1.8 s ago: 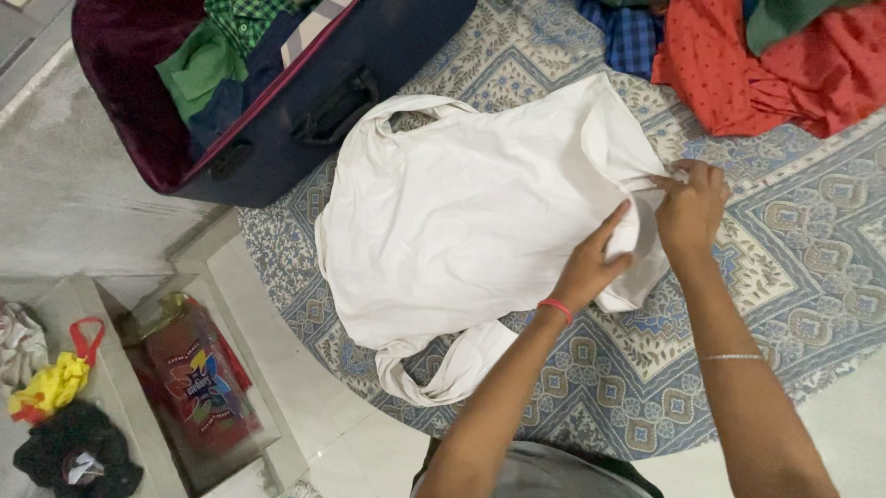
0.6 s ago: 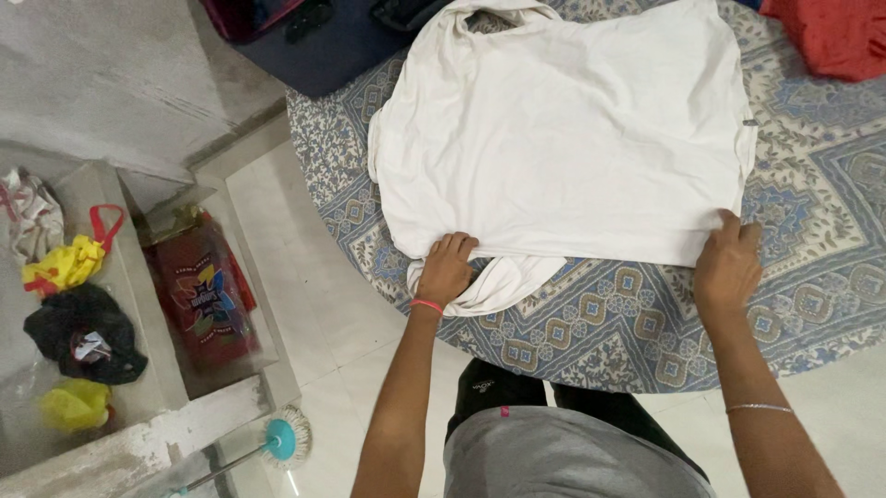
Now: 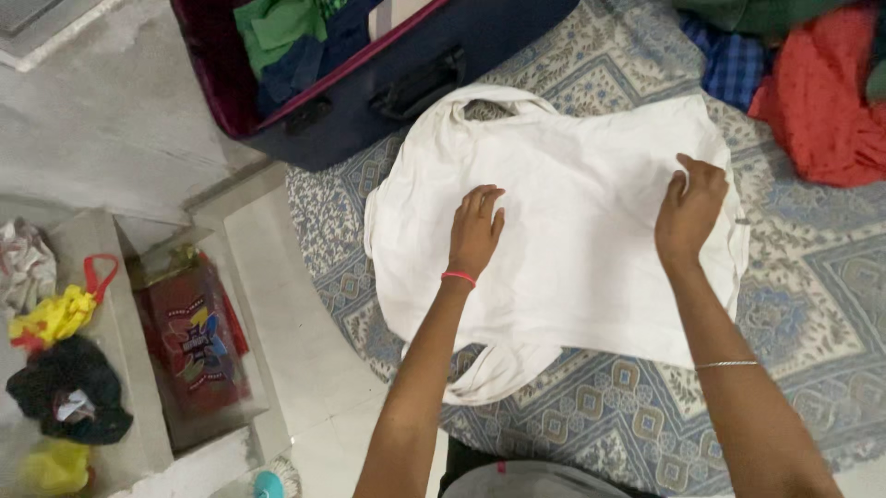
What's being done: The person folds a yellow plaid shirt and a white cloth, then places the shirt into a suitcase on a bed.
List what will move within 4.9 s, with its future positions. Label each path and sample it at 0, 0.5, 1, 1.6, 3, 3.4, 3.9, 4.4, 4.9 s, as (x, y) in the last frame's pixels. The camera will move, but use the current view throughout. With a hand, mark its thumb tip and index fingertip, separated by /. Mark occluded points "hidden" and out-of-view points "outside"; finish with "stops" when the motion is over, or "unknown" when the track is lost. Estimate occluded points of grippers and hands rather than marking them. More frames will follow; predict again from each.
white long-sleeved shirt: (554, 235) (556, 244) (556, 241) (562, 240) (556, 234) (547, 245) (556, 242) (561, 238) (568, 214)
left hand: (502, 210)/(501, 191) (470, 139)/(481, 124) (519, 174)/(510, 139) (525, 178)/(514, 140) (522, 175)/(513, 138) (532, 177)/(531, 141) (538, 178)/(530, 143) (536, 229)/(530, 197) (572, 274)/(569, 238)
right hand: (677, 175)/(678, 159) (738, 128)/(738, 121) (633, 140)/(660, 108) (545, 125)/(550, 117) (629, 152)/(645, 113) (535, 179)/(545, 144) (637, 151)/(661, 118) (675, 218)/(700, 182) (603, 282)/(630, 242)

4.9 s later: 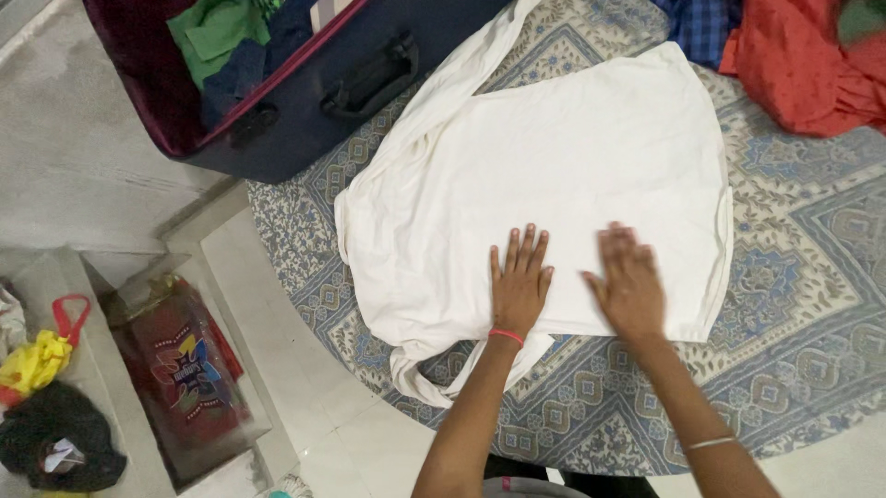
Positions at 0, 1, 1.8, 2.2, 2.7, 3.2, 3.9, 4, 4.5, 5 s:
white long-sleeved shirt: (540, 208) (529, 230) (518, 225) (496, 223) (498, 227) (502, 227) (535, 220) (535, 220) (535, 235) (546, 247)
left hand: (551, 268)/(544, 233) (381, 214)/(363, 194) (354, 174)/(358, 177) (377, 212)/(361, 191) (361, 235)/(325, 229) (409, 256)/(386, 230) (464, 188)/(469, 165) (466, 147)/(481, 118) (445, 167)/(451, 153) (504, 228)/(507, 200)
right hand: (583, 274)/(606, 231) (443, 220)/(450, 183) (434, 221)/(439, 186) (432, 220)/(437, 186) (427, 223)/(435, 185) (431, 259)/(440, 228) (562, 181)/(562, 151) (586, 138)/(572, 105) (641, 130)/(630, 123) (669, 187)/(663, 162)

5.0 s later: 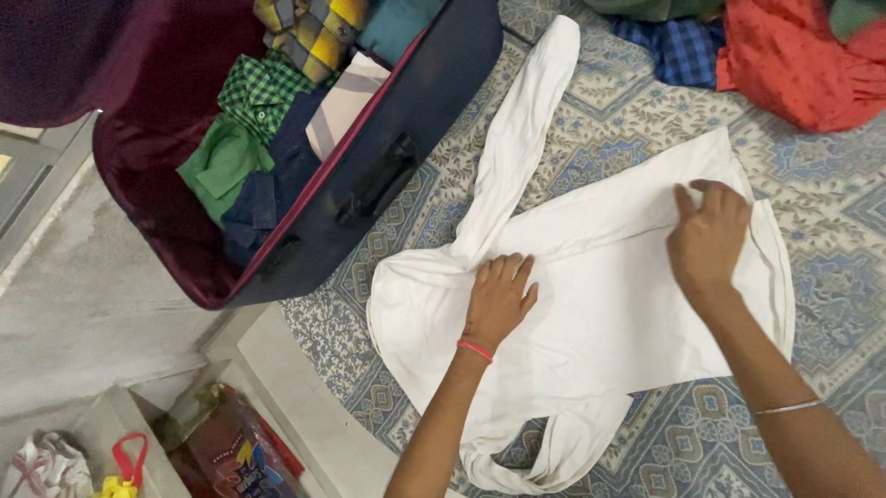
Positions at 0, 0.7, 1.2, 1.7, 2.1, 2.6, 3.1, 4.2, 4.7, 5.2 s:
white long-sleeved shirt: (581, 297) (576, 294) (578, 295) (574, 304) (583, 301) (573, 303) (575, 304) (554, 304) (569, 293) (572, 303)
left hand: (533, 286)/(529, 257) (555, 234)/(526, 199) (424, 313)/(439, 300) (396, 262)/(420, 265) (405, 281)/(414, 286) (390, 271)/(395, 269) (382, 271)/(393, 278) (428, 316)/(439, 289) (436, 302)/(436, 283) (432, 288)/(435, 281)
right hand: (693, 213)/(679, 190) (653, 194)/(679, 142) (529, 168)/(526, 162) (466, 428)/(477, 419) (449, 265)/(457, 230) (446, 284)/(462, 239) (448, 284)/(462, 237) (473, 379)/(439, 377) (565, 263)/(555, 254) (497, 296)/(497, 282)

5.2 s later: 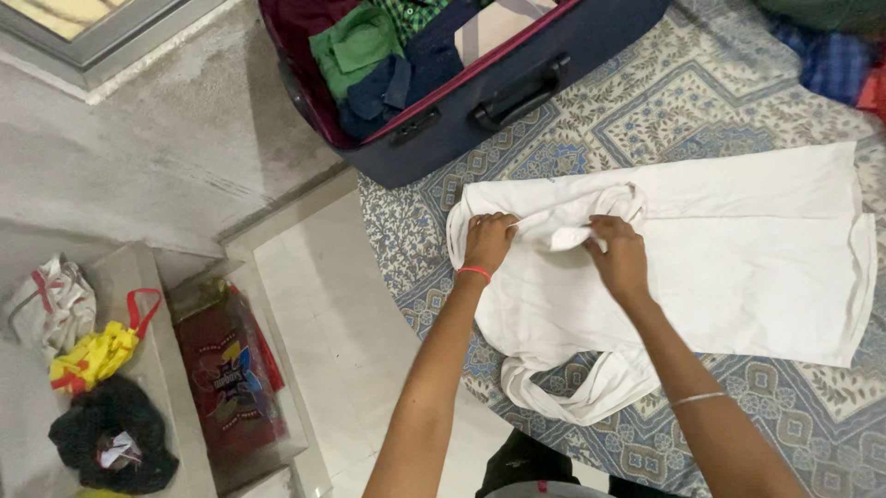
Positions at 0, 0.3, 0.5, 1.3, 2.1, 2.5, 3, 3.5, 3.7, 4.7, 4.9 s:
white long-sleeved shirt: (664, 263) (669, 258) (665, 248) (681, 248) (691, 249) (694, 256) (692, 249) (696, 248) (691, 250) stops
left hand: (512, 227)/(515, 221) (514, 219)/(516, 215) (514, 217)/(516, 214) (621, 241)/(610, 205) (551, 213)/(547, 197) (531, 200)/(532, 201) (590, 230)/(586, 207) (550, 242)/(533, 226) (517, 233)/(505, 234) (631, 247)/(613, 207) (622, 249)/(608, 209)
right hand: (586, 243)/(590, 230) (819, 205)/(804, 190) (817, 211)/(815, 188) (854, 189)/(859, 171) (600, 266)/(591, 257) (605, 279)/(588, 267) (621, 243)/(613, 220) (608, 246)/(623, 198) (581, 271)/(590, 247) (683, 219)/(718, 170) (696, 220)/(723, 174)

